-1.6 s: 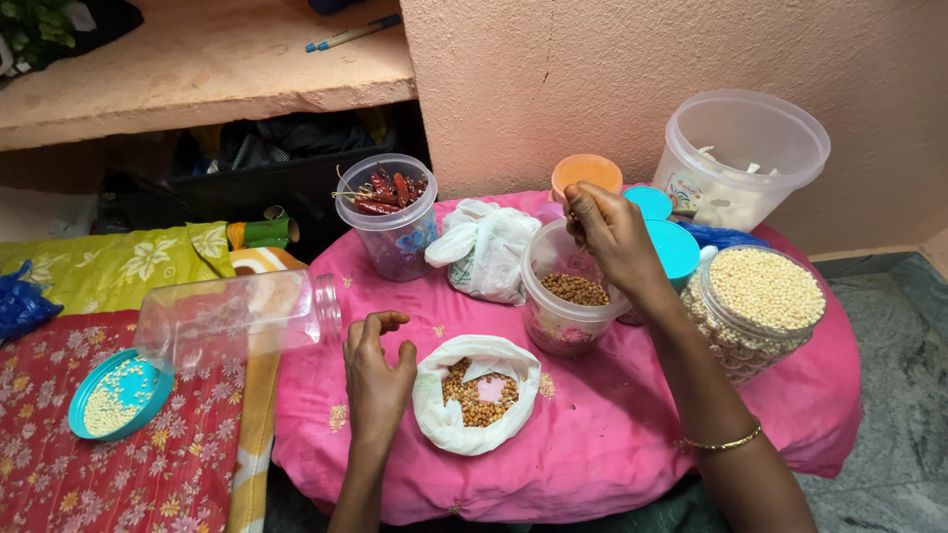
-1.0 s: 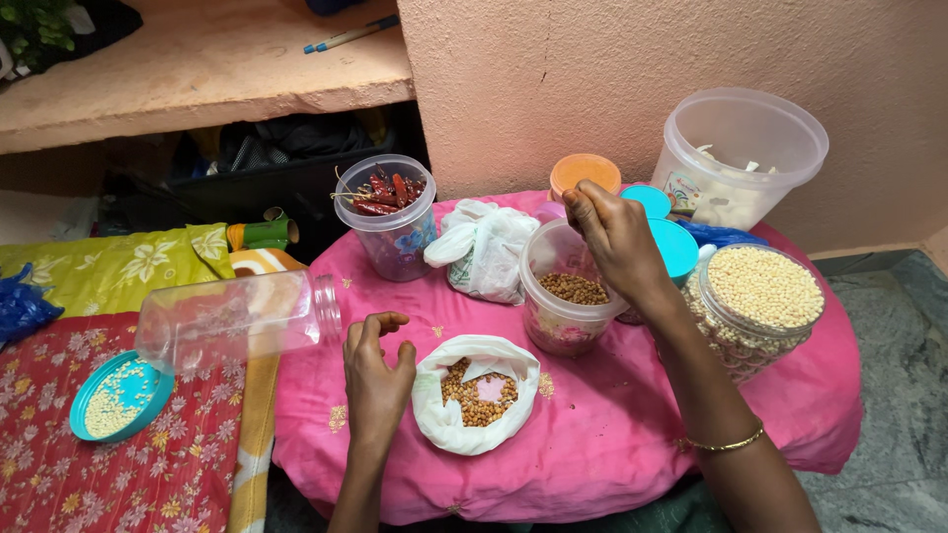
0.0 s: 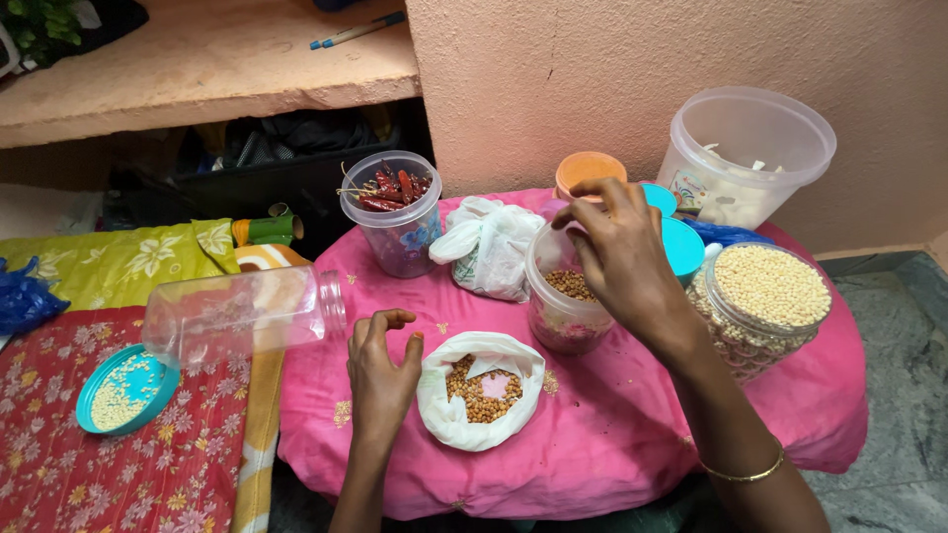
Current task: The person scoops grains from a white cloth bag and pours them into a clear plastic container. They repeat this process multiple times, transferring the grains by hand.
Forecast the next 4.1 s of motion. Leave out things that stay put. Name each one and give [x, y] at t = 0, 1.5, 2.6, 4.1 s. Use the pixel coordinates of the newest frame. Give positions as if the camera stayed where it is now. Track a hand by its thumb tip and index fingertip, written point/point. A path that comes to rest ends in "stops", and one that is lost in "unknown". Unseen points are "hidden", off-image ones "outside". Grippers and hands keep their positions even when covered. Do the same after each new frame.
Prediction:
white cloth grain bag: [480, 391] [470, 368] [468, 372] [482, 314]
left hand: [417, 339]/[406, 321] [437, 345]/[428, 328] [454, 364]/[444, 337] [467, 353]/[470, 325]
right hand: [571, 235]/[561, 221] [490, 329]/[476, 283] [485, 351]/[467, 321] [487, 302]/[465, 257]

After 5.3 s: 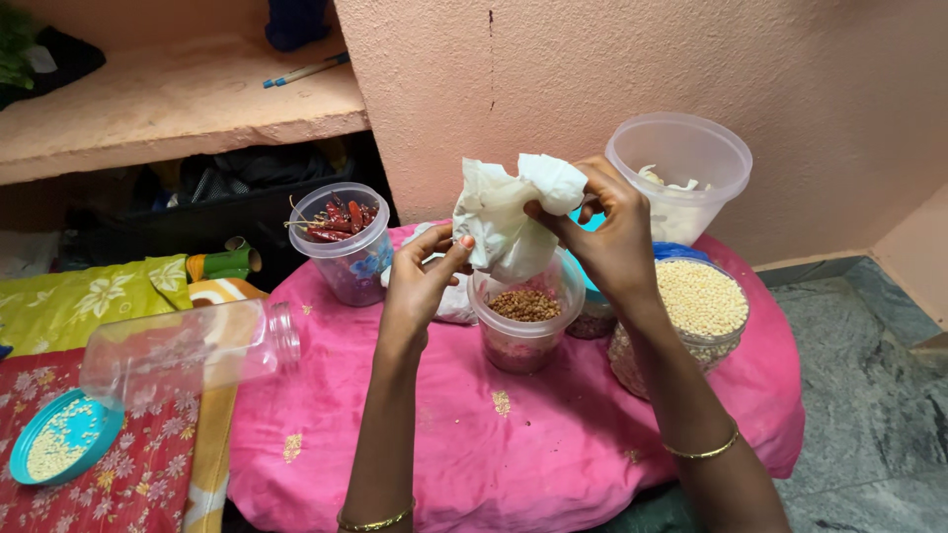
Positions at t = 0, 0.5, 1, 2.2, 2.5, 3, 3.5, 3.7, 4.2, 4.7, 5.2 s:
white cloth grain bag: [512, 215] [516, 211] [519, 215] [534, 261] [524, 270] [527, 262] [527, 264] [523, 263] [520, 254] [533, 235] [487, 278]
left hand: [469, 243]/[470, 233] [465, 235]/[463, 224] [463, 233]/[466, 224] [487, 244]/[485, 233] [485, 244]/[485, 231] [499, 273]/[481, 253] [481, 256]/[467, 245] [471, 249]/[459, 241] [464, 244]/[458, 240] [460, 265]/[457, 218] [449, 265]/[433, 240]
right hand: [525, 206]/[540, 178] [535, 203]/[549, 169] [537, 214]/[555, 180] [534, 251]/[534, 197] [510, 275]/[507, 258] [529, 233]/[531, 219] [526, 234]/[529, 220] [524, 233]/[527, 221] [539, 221]/[535, 207] [571, 192]/[565, 180] [509, 221]/[497, 206]

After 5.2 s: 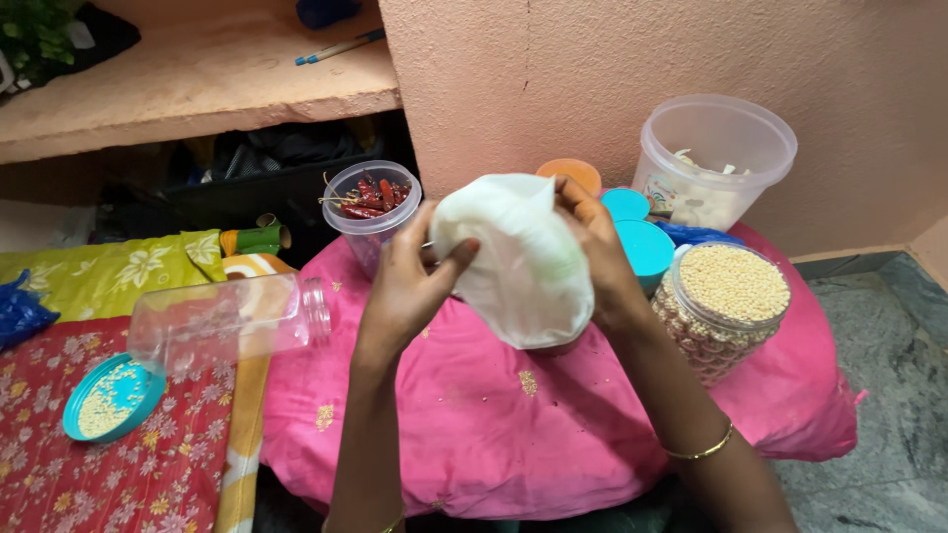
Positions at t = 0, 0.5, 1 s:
white cloth grain bag: [515, 258] [409, 369] [401, 372]
left hand: [479, 243]/[463, 218] [370, 340]/[359, 304] [399, 322]/[381, 307]
right hand: [540, 201]/[528, 186] [440, 350]/[433, 297] [404, 381]/[413, 308]

